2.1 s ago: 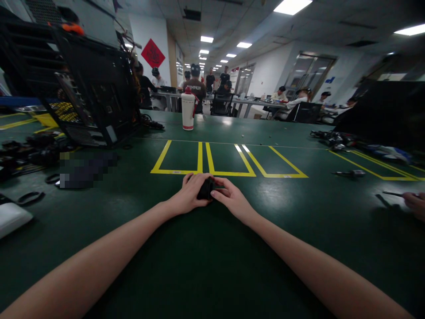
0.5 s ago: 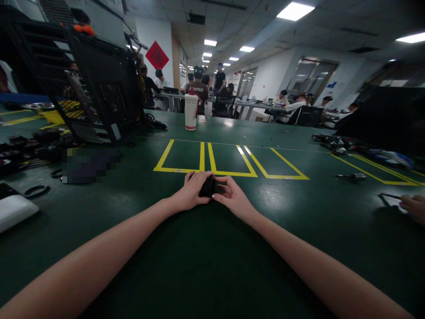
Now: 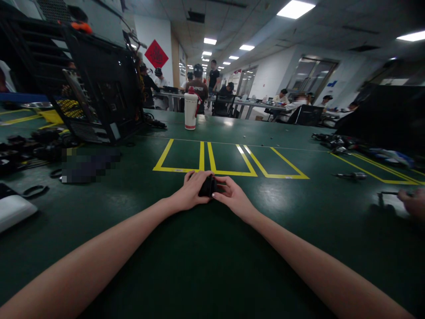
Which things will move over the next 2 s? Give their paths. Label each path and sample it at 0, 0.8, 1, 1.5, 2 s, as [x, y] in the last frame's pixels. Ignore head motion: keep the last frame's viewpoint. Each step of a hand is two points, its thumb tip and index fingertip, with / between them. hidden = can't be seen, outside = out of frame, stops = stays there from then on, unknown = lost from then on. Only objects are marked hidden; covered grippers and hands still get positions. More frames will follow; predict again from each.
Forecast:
black round screw cap: [212, 186] [212, 186] [213, 186] [219, 187] [222, 189]
left hand: [210, 198]/[216, 177] [211, 197]/[216, 177] [211, 197]/[216, 177] [211, 195]/[215, 174] [210, 192]/[207, 174]

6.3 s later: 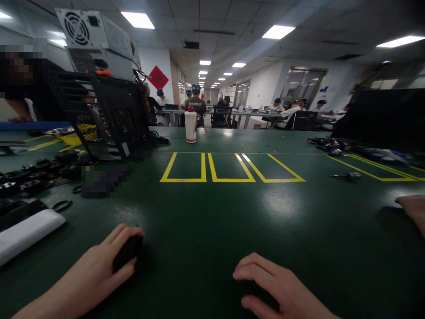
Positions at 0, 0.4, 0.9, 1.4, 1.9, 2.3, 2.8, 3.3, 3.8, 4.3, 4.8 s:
black plastic device body: hidden [205, 198] [211, 189] stops
right hand: [249, 302]/[234, 284] [222, 212]/[219, 202] [217, 191]/[216, 186] [219, 193]/[218, 182] stops

